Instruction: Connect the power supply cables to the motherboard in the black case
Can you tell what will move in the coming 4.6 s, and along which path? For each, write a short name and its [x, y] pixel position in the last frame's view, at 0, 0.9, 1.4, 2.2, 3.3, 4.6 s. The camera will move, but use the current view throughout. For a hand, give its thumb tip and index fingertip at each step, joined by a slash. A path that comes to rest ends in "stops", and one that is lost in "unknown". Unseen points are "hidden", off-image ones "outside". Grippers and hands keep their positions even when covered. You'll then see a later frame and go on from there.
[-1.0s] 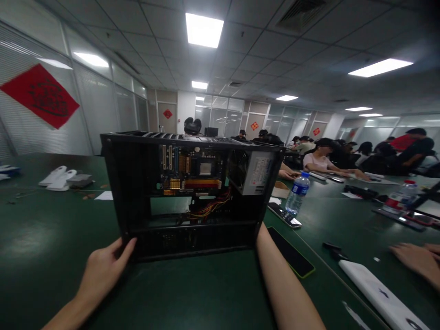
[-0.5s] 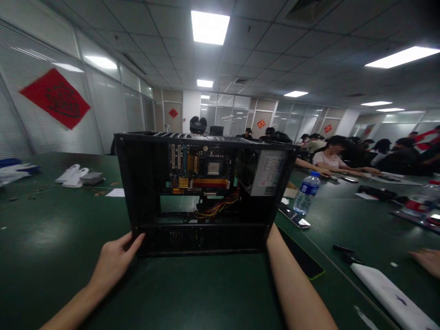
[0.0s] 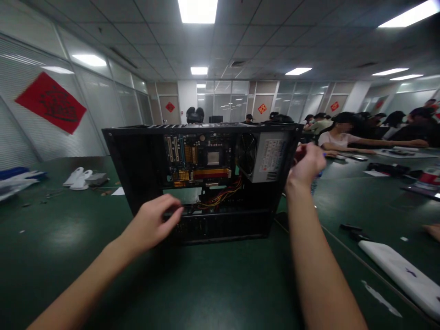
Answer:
multicolored power supply cable bundle: [220, 196] [213, 168] [213, 176] [250, 205] [204, 192] [204, 184]
left hand: [180, 211]/[180, 210] [208, 163]/[210, 162] [208, 173]/[211, 168] [220, 206]/[225, 200] [146, 128]/[148, 141] [193, 174]/[200, 163]

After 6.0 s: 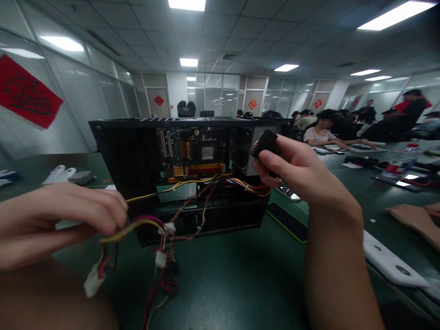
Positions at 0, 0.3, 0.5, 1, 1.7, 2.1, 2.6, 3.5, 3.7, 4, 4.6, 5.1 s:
multicolored power supply cable bundle: [199, 202] [213, 196] [224, 191] [226, 191] [201, 198] [203, 215] [201, 215] [200, 213] [199, 215] stops
right hand: [257, 157]/[257, 162] [262, 147]/[243, 158] [239, 161]/[227, 166] [228, 153]/[234, 155] [209, 167]/[208, 165] [218, 179]/[220, 178] [211, 181]/[213, 188] [210, 181]/[211, 188] [210, 181]/[211, 188] [209, 181]/[212, 189] [210, 181]/[212, 188] [212, 185]/[209, 183]

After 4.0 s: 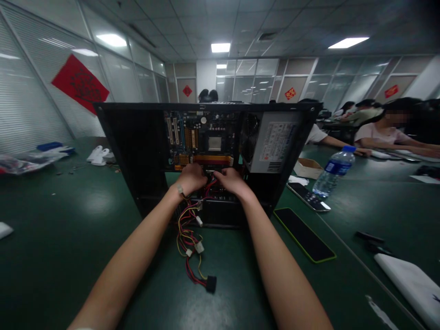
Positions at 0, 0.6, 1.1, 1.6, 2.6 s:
right hand: [214, 173]/[216, 181] [215, 173]/[216, 180] [216, 177]/[213, 175] [215, 175]/[211, 173] [219, 175]/[216, 178]

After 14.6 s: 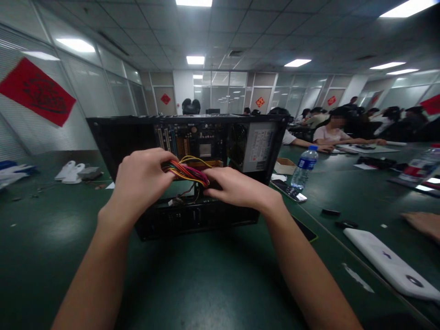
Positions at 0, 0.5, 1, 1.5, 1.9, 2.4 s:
multicolored power supply cable bundle: [188, 172] [189, 180] [193, 205] [227, 228] [220, 192] [199, 173]
left hand: [173, 168]/[177, 163] [173, 178]/[175, 174] [181, 212]/[183, 210] [219, 250]/[219, 245] [213, 200]/[216, 186] [175, 166]/[177, 145]
right hand: [206, 193]/[198, 182] [218, 155]/[210, 159] [205, 171]/[201, 172] [193, 178]/[202, 188] [228, 136]/[219, 159] [202, 161]/[206, 160]

